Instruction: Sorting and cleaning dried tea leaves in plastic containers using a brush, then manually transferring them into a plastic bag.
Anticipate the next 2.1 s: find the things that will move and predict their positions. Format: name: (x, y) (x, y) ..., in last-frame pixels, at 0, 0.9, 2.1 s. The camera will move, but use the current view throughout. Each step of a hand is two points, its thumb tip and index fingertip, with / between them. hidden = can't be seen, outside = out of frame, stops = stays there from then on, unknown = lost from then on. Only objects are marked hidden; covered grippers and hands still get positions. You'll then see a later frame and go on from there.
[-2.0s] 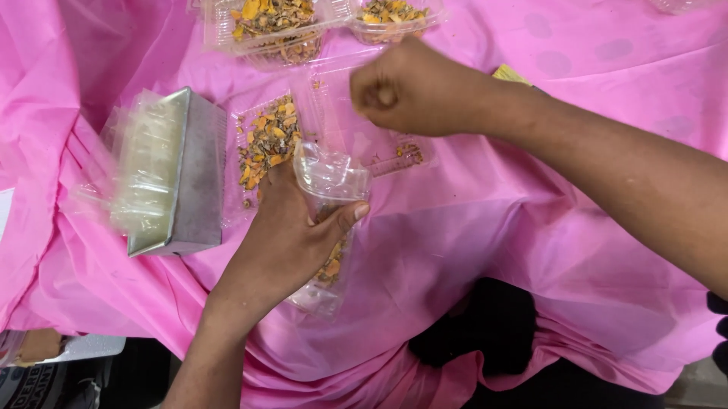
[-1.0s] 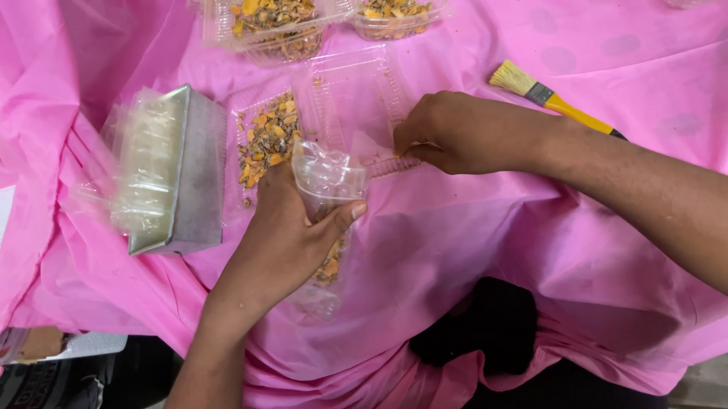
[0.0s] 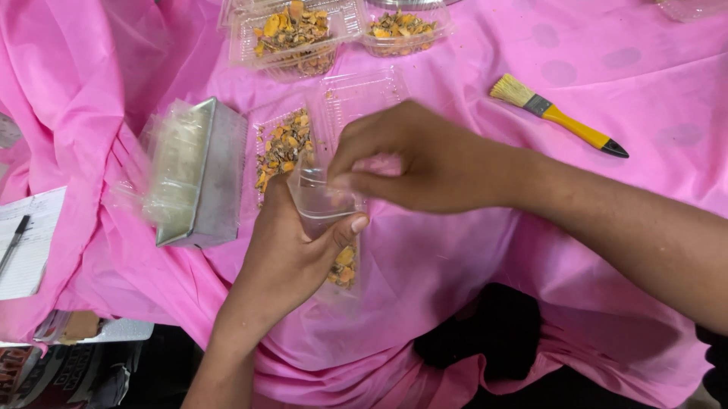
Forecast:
clear zip bag of dried leaves: (330, 233) (480, 297) (443, 253)
left hand: (365, 213)/(356, 203) (465, 277)/(474, 257) (429, 233)/(410, 187)
right hand: (340, 177)/(342, 183) (527, 258)/(488, 257) (420, 157)/(420, 155)

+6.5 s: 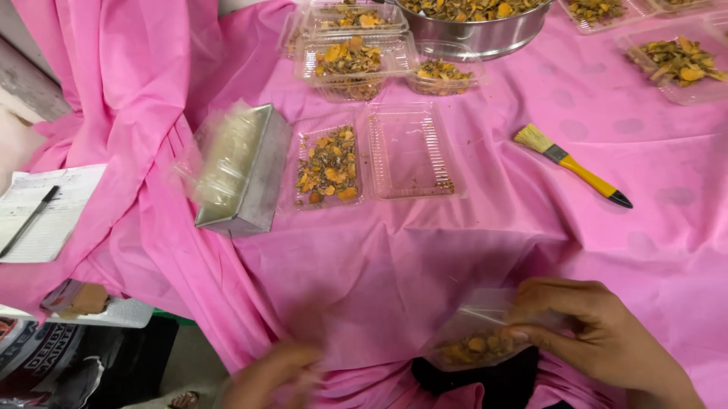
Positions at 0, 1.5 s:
clear zip bag of dried leaves: (480, 331) (498, 318)
left hand: (311, 377)/(324, 356) (490, 317)/(483, 323)
right hand: (514, 332)/(509, 330) (505, 319)/(494, 308)

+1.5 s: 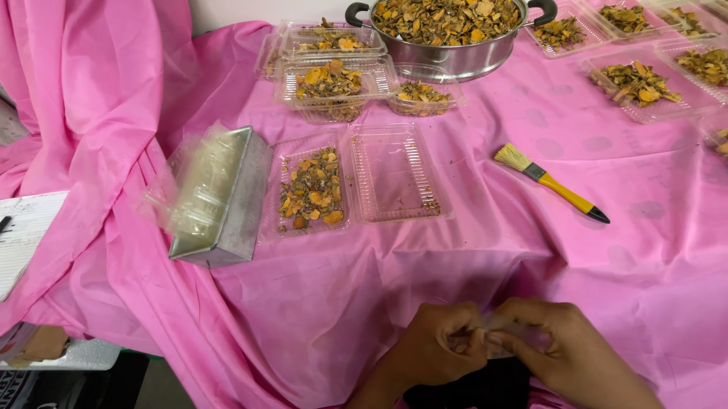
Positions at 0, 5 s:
left hand: (480, 338)/(473, 346) (263, 376)/(293, 368)
right hand: (494, 340)/(482, 329) (585, 222)/(595, 184)

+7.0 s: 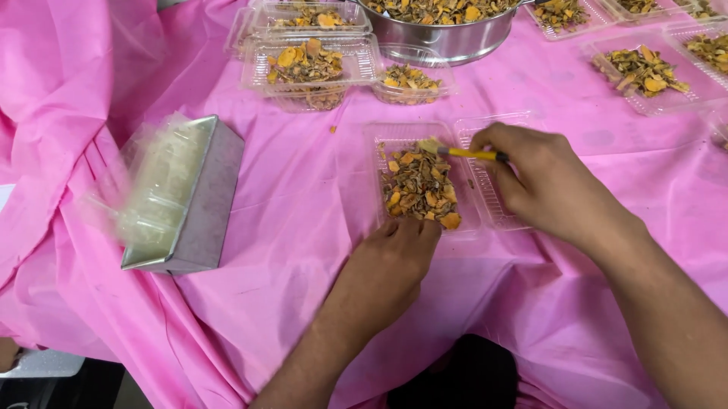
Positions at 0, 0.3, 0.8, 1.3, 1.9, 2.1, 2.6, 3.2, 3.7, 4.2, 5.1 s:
open clear clamshell container of dried leaves: (462, 176) (454, 177) (437, 183) (437, 181) (440, 178) (429, 181) (453, 184) (453, 191) (446, 188) (449, 182) (449, 182)
yellow-handled paintbrush: (469, 153) (468, 192) (441, 173) (412, 173) (422, 143) (439, 139) (482, 134) (463, 128) (464, 137) (439, 159) (430, 140)
left hand: (393, 262)/(424, 251) (388, 271)/(422, 255) (388, 268)/(407, 254) (392, 258)/(373, 204) (388, 245)/(362, 193) (387, 248)/(351, 200) (399, 247)/(376, 199) (384, 247)/(378, 210) (372, 237)/(365, 211) (418, 134)/(436, 127) (423, 194)/(434, 194)
right hand: (496, 167)/(474, 155) (496, 205)/(474, 190) (462, 178)/(450, 174) (438, 182)/(415, 167) (442, 141)/(422, 139) (457, 160)/(455, 172) (484, 148)/(481, 151) (470, 134)/(450, 137) (490, 177)/(466, 194) (451, 203)/(427, 207) (433, 179)/(430, 178)

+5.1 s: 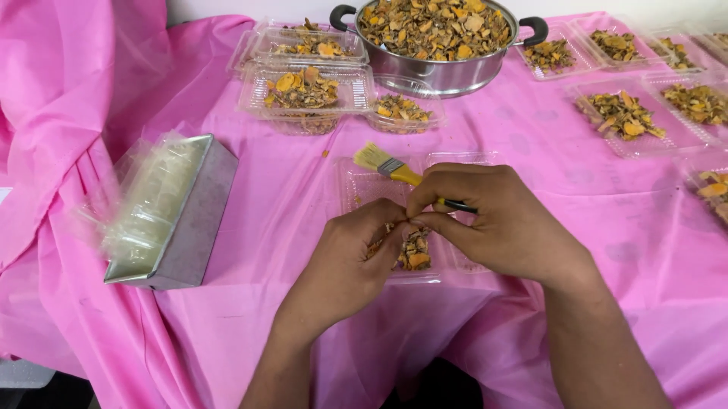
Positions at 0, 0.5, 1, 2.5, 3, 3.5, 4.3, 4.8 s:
yellow-handled paintbrush: (413, 178) (413, 185) (508, 186) (476, 246) (432, 206) (444, 217) (466, 265) (454, 187)
dried orange-brown slice: (408, 219) (403, 217) (389, 206) (373, 198) (408, 218) (420, 221) (382, 206) (413, 214)
left hand: (405, 228)/(416, 228) (393, 238)/(389, 245) (378, 215)/(379, 230) (370, 202)/(364, 225) (403, 224)/(410, 233) (410, 232)/(416, 245) (377, 210)/(373, 228) (400, 227)/(402, 233)
right hand: (414, 215)/(411, 215) (429, 205)/(417, 201) (511, 196)/(528, 182) (495, 246)/(473, 233) (417, 224)/(419, 211) (427, 228)/(431, 217) (499, 274)/(471, 248) (440, 215)/(431, 193)

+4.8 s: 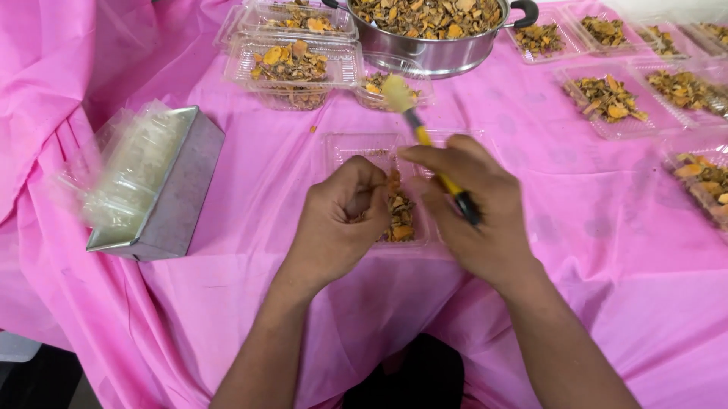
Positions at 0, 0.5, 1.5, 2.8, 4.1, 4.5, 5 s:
yellow-handled paintbrush: (432, 151) (479, 151) (454, 155) (478, 187) (435, 175) (425, 185) (504, 182)
dried orange-brown slice: hidden hidden (400, 202) (373, 173) (412, 192) (399, 198) (379, 182)
left hand: (381, 195)/(382, 200) (376, 188)/(380, 191) (387, 201)/(395, 210) (358, 186)/(347, 202) (398, 199)/(408, 206) (398, 198)/(383, 215) (378, 187)/(366, 204)
right hand: (418, 179)/(410, 158) (472, 168)/(440, 136) (411, 195)/(412, 194) (513, 181)/(475, 185) (423, 188)/(421, 177) (415, 188)/(411, 182) (517, 184)/(496, 174)

